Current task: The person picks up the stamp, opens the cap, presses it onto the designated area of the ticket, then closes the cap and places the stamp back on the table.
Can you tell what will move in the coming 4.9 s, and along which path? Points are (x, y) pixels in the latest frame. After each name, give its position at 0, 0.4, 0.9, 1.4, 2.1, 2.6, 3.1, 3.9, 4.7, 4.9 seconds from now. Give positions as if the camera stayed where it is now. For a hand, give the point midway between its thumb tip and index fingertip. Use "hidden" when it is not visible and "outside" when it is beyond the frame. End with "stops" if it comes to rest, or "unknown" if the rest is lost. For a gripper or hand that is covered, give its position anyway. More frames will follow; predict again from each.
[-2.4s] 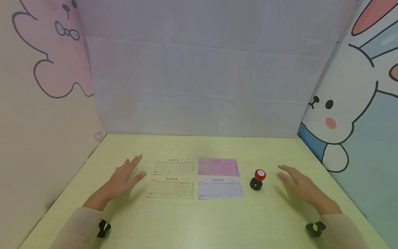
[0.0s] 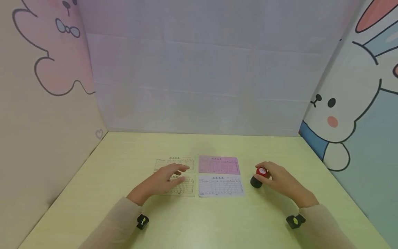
red and black stamp: (259, 176) (256, 175) (248, 174) (241, 174) (229, 178) (225, 176) (225, 175) (237, 171) stops
round black stamp cap: (256, 184) (250, 180) (239, 177) (231, 175) (218, 178) (214, 176) (213, 174) (205, 169) stops
left hand: (186, 173) (192, 174) (201, 177) (207, 177) (214, 176) (217, 176) (216, 176) (208, 171) stops
right hand: (255, 173) (253, 171) (250, 173) (245, 174) (232, 179) (229, 177) (227, 175) (240, 171) stops

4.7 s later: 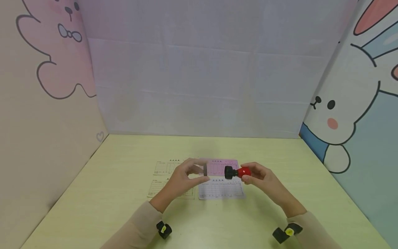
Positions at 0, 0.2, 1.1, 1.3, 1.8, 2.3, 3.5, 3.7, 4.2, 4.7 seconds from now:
red and black stamp: (238, 172) (238, 173) (243, 172) (248, 171) (260, 167) (266, 167) (272, 166) (272, 165) (271, 166) (268, 167)
round black stamp cap: (205, 170) (205, 171) (213, 173) (218, 175) (237, 181) (250, 183) (254, 190) stops
left hand: (207, 172) (207, 172) (214, 176) (219, 177) (238, 183) (251, 184) (254, 192) (253, 193) (254, 192) (247, 184)
right hand: (241, 172) (241, 172) (246, 170) (251, 168) (263, 164) (269, 164) (276, 163) (277, 163) (275, 163) (271, 162)

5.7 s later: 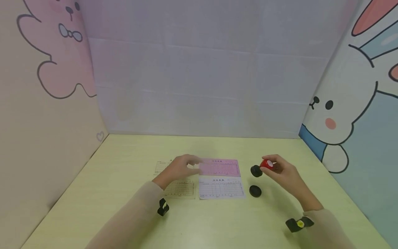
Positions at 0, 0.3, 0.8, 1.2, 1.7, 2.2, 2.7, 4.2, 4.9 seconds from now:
red and black stamp: (262, 167) (260, 167) (259, 168) (258, 169) (250, 168) (226, 164) (206, 163) (188, 163) (185, 163)
left hand: (200, 166) (186, 160) (166, 160) (159, 163) stops
right hand: (261, 164) (260, 164) (258, 164) (258, 164) (248, 163) (224, 160) (203, 159) (183, 158) (180, 159)

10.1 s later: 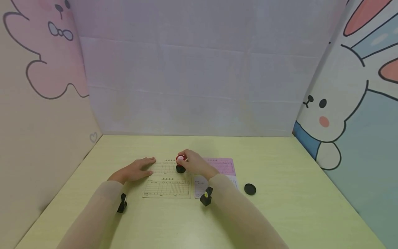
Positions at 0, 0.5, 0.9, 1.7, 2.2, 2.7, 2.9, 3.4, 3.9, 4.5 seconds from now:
red and black stamp: (181, 164) (181, 163) (181, 163) (185, 161) (193, 160) (205, 158) (208, 159) (215, 159) (220, 160) (228, 160)
right hand: (176, 158) (176, 158) (176, 158) (182, 155) (190, 154) (202, 154) (205, 154) (212, 155) (217, 156) (226, 156)

